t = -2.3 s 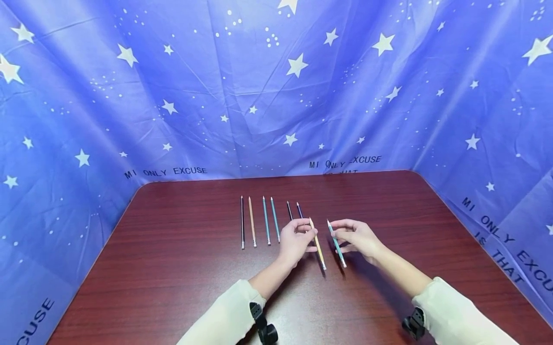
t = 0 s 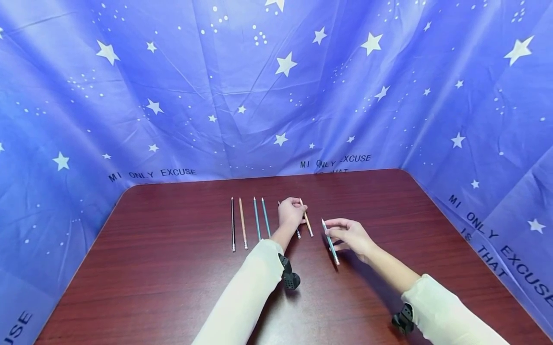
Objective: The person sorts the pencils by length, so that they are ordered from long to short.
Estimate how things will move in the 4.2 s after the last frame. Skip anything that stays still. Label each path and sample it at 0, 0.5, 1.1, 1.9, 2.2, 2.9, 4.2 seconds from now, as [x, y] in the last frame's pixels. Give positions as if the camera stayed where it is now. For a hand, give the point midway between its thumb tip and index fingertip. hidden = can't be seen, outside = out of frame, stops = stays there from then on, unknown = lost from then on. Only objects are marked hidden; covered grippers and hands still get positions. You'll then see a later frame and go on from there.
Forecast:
light blue pencil: [330, 242] [333, 241] [337, 237] [328, 219] [323, 218] [319, 218] [317, 219]
right hand: [330, 230] [333, 227] [338, 224] [330, 209] [325, 208] [320, 208] [317, 208]

